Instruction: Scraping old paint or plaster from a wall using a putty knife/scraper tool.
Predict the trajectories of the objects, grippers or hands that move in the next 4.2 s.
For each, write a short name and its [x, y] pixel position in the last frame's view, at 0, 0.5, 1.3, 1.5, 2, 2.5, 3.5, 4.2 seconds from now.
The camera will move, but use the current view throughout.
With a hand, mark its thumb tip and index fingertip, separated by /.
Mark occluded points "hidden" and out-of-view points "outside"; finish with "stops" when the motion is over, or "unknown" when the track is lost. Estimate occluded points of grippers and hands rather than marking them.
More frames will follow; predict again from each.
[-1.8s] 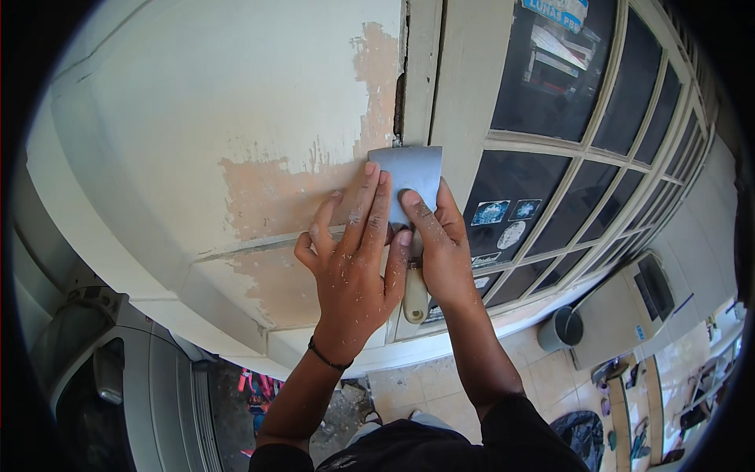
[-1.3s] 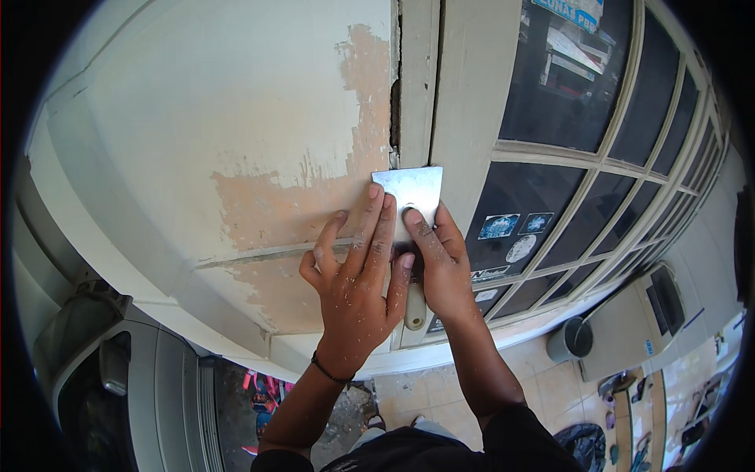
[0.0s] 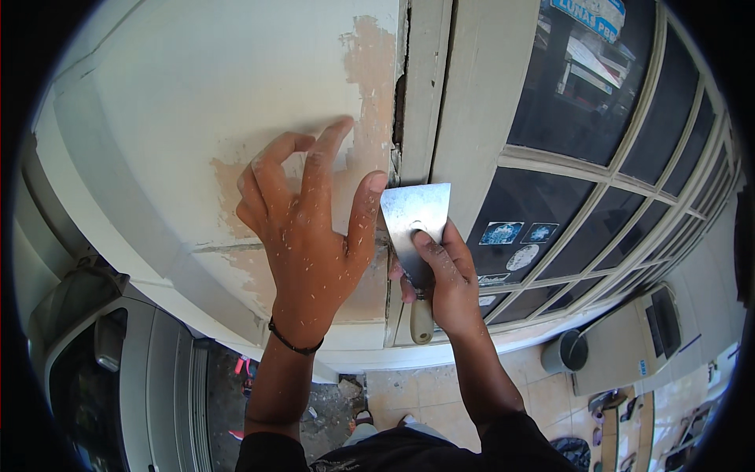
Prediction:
metal putty knife with beige handle: [419, 245] [402, 263] [384, 238] [384, 240] [382, 227] [380, 210] [391, 196] [390, 189]
left hand: [377, 178]/[343, 123] [233, 233]/[258, 219] [370, 263]/[350, 204] [373, 263]/[355, 205] [404, 276]/[353, 192] [419, 277]/[355, 181] [435, 264]/[363, 157] [441, 262]/[357, 146]
right hand: [421, 228]/[405, 218] [419, 237]/[388, 237] [387, 212]/[381, 202] [386, 211]/[383, 201] [390, 200]/[394, 185] [378, 186]/[387, 187] [390, 164]/[405, 172] [392, 148]/[395, 151]

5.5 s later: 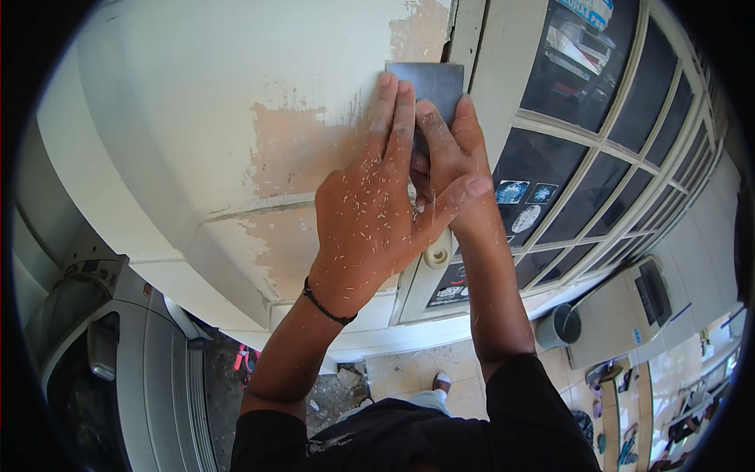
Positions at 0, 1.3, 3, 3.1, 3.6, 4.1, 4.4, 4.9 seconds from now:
metal putty knife with beige handle: [426, 133] [420, 186] [415, 137] [414, 145] [418, 129] [419, 153] [418, 138] [409, 157]
left hand: [473, 189]/[398, 99] [461, 235]/[398, 146] [463, 201]/[384, 101] [465, 204]/[388, 102] [470, 194]/[390, 91] [469, 197]/[393, 93] [473, 195]/[387, 90] [456, 199]/[385, 107]
right hand: [424, 105]/[416, 99] [425, 149]/[429, 154] [415, 116]/[413, 117] [415, 115]/[418, 125] [416, 106]/[424, 115] [416, 121]/[411, 117] [414, 113]/[420, 113] [407, 123]/[401, 129]

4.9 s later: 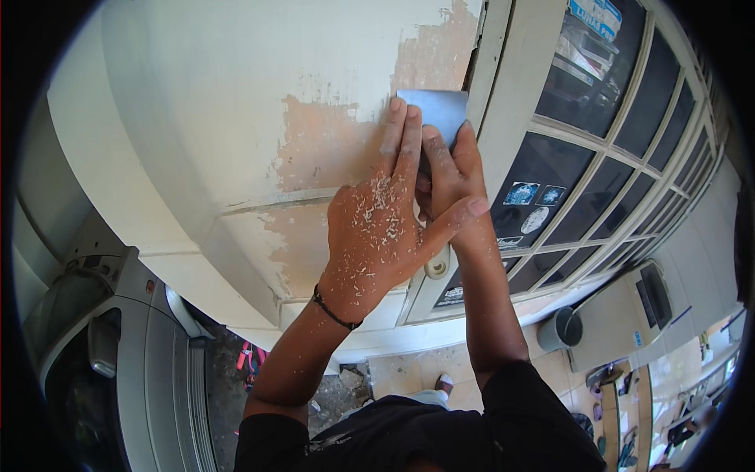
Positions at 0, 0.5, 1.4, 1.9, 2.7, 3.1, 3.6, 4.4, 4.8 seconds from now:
metal putty knife with beige handle: [432, 156] [443, 121] [388, 270] [391, 283] [406, 197] [411, 189] [411, 185] [413, 190] [420, 161]
left hand: [479, 196]/[412, 106] [493, 195]/[420, 91] [383, 223]/[381, 212] [392, 225]/[365, 206] [411, 220]/[382, 163] [415, 215]/[386, 156] [422, 215]/[388, 151] [444, 215]/[390, 143] [449, 203]/[393, 128]
right hand: [430, 123]/[422, 129] [445, 103]/[448, 117] [378, 297]/[405, 242] [383, 304]/[388, 277] [407, 184]/[404, 171] [409, 188]/[409, 177] [412, 168]/[410, 167] [412, 149]/[410, 154] [416, 140]/[412, 142]

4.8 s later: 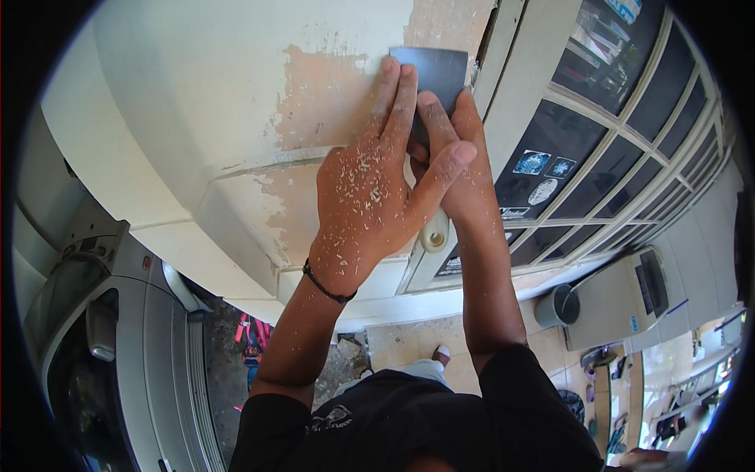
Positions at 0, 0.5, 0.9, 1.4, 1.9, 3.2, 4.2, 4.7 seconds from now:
metal putty knife with beige handle: [429, 120] [418, 153] [412, 118] [404, 145] [403, 127] [399, 140] [396, 109] [413, 101]
left hand: [460, 163]/[402, 86] [451, 175]/[394, 101] [453, 155]/[382, 77] [444, 170]/[378, 91] [434, 165]/[377, 86] [436, 164]/[378, 79] [445, 146]/[367, 62] [466, 139]/[380, 49]
right hand: [426, 99]/[421, 102] [417, 117]/[415, 126] [410, 96]/[409, 101] [398, 114]/[404, 121] [395, 110]/[402, 119] [394, 99]/[398, 111] [390, 84]/[388, 88] [407, 76]/[404, 71]

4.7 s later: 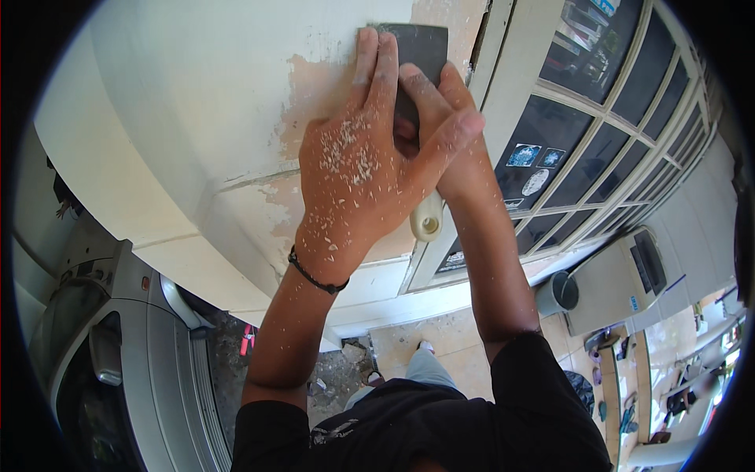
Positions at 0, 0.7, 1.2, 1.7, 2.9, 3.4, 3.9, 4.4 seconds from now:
metal putty knife with beige handle: [413, 103] [426, 104] [429, 118] [424, 122] [436, 97] [431, 87] [418, 39] [413, 100]
left hand: [469, 137]/[379, 52] [471, 148]/[385, 65] [479, 154]/[394, 67] [479, 137]/[396, 57] [499, 128]/[411, 53] [498, 123]/[406, 42] [499, 82]/[386, 9] [485, 122]/[382, 43]
right hand: [406, 78]/[401, 74] [412, 87]/[407, 88] [424, 92]/[414, 94] [417, 81]/[411, 88] [413, 80]/[424, 61] [407, 92]/[410, 56] [396, 52]/[403, 35] [383, 89]/[389, 56]

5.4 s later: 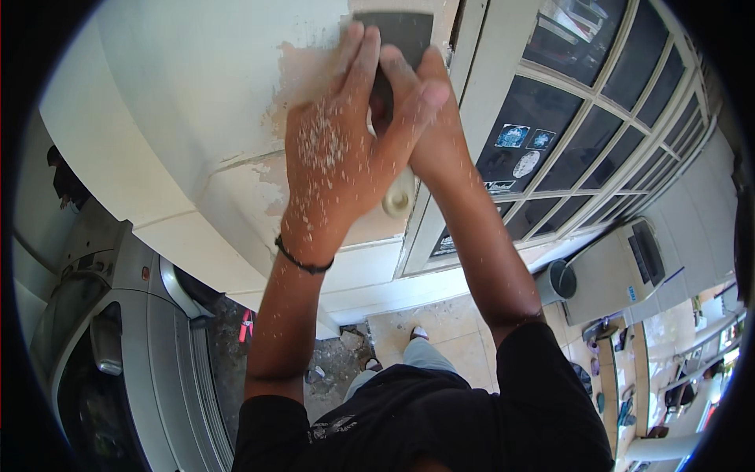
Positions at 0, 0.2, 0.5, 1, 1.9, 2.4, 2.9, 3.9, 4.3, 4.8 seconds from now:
metal putty knife with beige handle: [394, 87] [411, 225] [430, 261] [433, 245] [385, 192] [324, 184] [359, 123] [358, 116] [360, 116] [356, 108]
left hand: [433, 107]/[360, 42] [368, 228]/[356, 197] [229, 233]/[215, 234] [218, 213]/[183, 232] [266, 214]/[243, 203] [296, 164]/[276, 154] [368, 144]/[334, 91] [315, 119]/[332, 85] [312, 118]/[328, 86] [310, 108]/[323, 76]
right hand: [369, 83]/[375, 68] [404, 219]/[409, 209] [424, 257]/[425, 247] [432, 243]/[426, 237] [390, 189]/[379, 186] [325, 191]/[320, 186] [363, 117]/[359, 106] [350, 93]/[353, 100] [345, 99]/[355, 107] [343, 87]/[354, 92]

